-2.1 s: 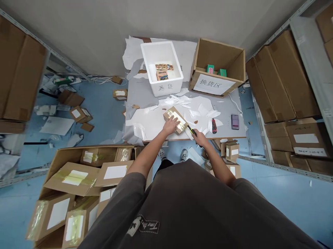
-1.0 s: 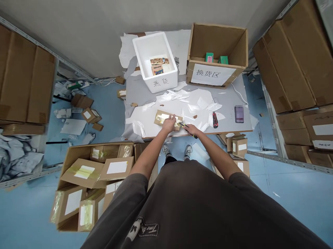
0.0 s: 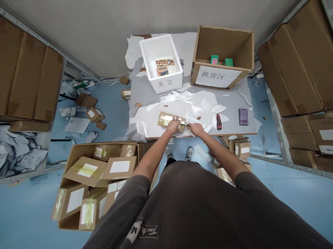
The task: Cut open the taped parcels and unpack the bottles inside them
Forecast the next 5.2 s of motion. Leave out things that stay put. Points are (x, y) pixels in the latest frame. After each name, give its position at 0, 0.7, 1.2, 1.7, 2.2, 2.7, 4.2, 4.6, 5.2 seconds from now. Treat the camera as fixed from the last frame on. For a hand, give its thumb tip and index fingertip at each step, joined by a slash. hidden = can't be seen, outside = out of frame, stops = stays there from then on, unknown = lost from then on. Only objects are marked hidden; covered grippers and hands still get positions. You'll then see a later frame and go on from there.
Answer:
small taped cardboard parcel: (172, 122) (172, 122) (172, 121) (170, 118) (170, 119) (170, 119) (168, 117) (164, 120) (163, 122)
yellow and black utility knife: (191, 127) (192, 137) (191, 129) (191, 121) (191, 120) (191, 119) hidden (182, 119) (183, 123)
left hand: (177, 133)/(180, 123) (179, 133)/(181, 122) (177, 124)/(179, 115) (176, 118)/(177, 112) (176, 117)/(176, 112) (176, 118)/(176, 112) (165, 128)/(167, 122) (170, 130)/(173, 124) (171, 130)/(173, 119)
right hand: (186, 127)/(189, 128) (182, 131)/(189, 136) unknown

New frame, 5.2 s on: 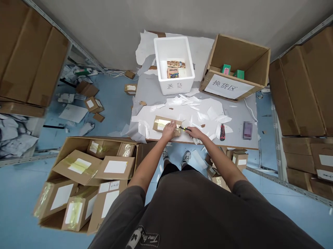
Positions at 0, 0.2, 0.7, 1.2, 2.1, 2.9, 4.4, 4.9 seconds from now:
yellow and black utility knife: (188, 130) (187, 130) (190, 136) (190, 135) (188, 130) (187, 128) (192, 128) (186, 130)
left hand: (174, 135)/(177, 124) (173, 135)/(176, 125) (174, 136)/(177, 124) (176, 129)/(176, 121) (176, 127)/(176, 122) (175, 128)/(176, 124) (174, 127)/(175, 123) (164, 128)/(165, 121)
right hand: (185, 131)/(188, 133) (185, 131)/(186, 132) (181, 135)/(187, 137) (188, 132)/(189, 137) (185, 131)/(186, 130) (186, 130)/(186, 129) (190, 129)/(190, 128) (177, 128)/(185, 129)

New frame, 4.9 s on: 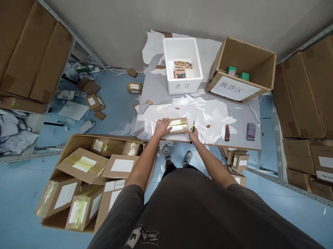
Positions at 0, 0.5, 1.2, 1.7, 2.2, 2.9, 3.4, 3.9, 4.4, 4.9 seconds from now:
yellow and black utility knife: (193, 129) (187, 117) (185, 131) (190, 130) (188, 132) (184, 128) (176, 117) (176, 117) (184, 124) (189, 129)
left hand: (171, 127)/(172, 120) (173, 130)/(169, 125) (178, 135)/(171, 124) (175, 132)/(167, 124) unknown
right hand: (184, 128)/(191, 129) (179, 115)/(185, 117) (178, 128)/(183, 130) (182, 128)/(188, 129) (182, 130)/(185, 130) (178, 125)/(181, 128) (171, 119)/(174, 117) (175, 126)/(175, 119) (185, 133)/(184, 129) (186, 136)/(187, 130)

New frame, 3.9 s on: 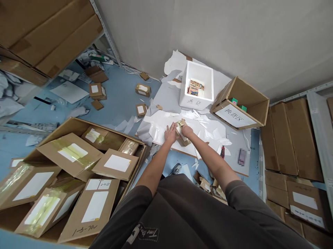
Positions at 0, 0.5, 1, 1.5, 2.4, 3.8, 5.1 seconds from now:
yellow and black utility knife: (183, 127) (189, 135) (192, 141) (191, 140) (191, 138) (196, 141) (199, 150)
right hand: (180, 135)/(181, 129) (188, 144)/(188, 140) (188, 147)/(189, 142) unknown

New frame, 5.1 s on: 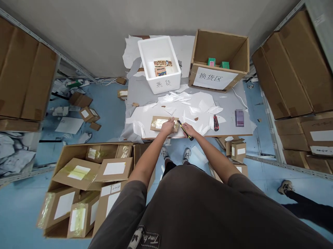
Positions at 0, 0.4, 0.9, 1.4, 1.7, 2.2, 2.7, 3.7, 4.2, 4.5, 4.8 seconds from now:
small taped cardboard parcel: (165, 124) (165, 125) (165, 125) (165, 124) (165, 123) (165, 124) (166, 125) (165, 125) (157, 119) (159, 117) (161, 118)
yellow and black utility knife: (185, 130) (185, 129) (185, 131) (189, 135) (187, 129) (188, 128) (187, 126) (193, 125) (176, 118) (175, 113) (175, 111)
left hand: (172, 133)/(176, 126) (172, 133)/(175, 126) (172, 133)/(175, 126) (174, 126)/(175, 119) (173, 124)/(174, 117) (173, 125)/(174, 117) (173, 126)/(174, 118) (174, 125)/(173, 118) (162, 113)/(158, 110) (162, 120)/(158, 112) (161, 124)/(154, 114)
right hand: (181, 124)/(182, 128) (181, 126)/(182, 129) (179, 127)/(182, 130) (184, 130)/(185, 135) (184, 129)/(184, 129) (184, 129)/(186, 128) (185, 128)/(185, 126) (186, 122)/(189, 125) (167, 115)/(175, 117) (165, 112)/(173, 112) (166, 110)/(172, 111)

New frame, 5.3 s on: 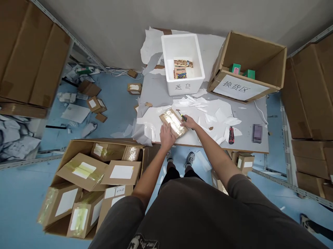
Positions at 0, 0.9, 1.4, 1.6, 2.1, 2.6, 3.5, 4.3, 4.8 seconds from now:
small taped cardboard parcel: (174, 123) (172, 127) (172, 127) (173, 127) (172, 126) (171, 126) (172, 129) stops
yellow and black utility knife: (184, 118) (197, 132) (196, 132) (198, 138) (200, 137) (198, 131) (195, 130) (199, 128) (212, 130)
left hand: (173, 135)/(171, 124) (181, 135)/(181, 124) (181, 134)/(180, 123) (180, 134)/(180, 124) (181, 127)/(180, 119) (180, 128)/(179, 117) (181, 128)/(180, 122) stops
right hand: (178, 124)/(182, 118) (193, 131)/(193, 132) (190, 132)/(192, 133) (187, 135)/(192, 136) (195, 133)/(196, 135) (193, 131)/(192, 132) (192, 132)/(192, 129) (196, 129)/(196, 127) (216, 124)/(212, 126)

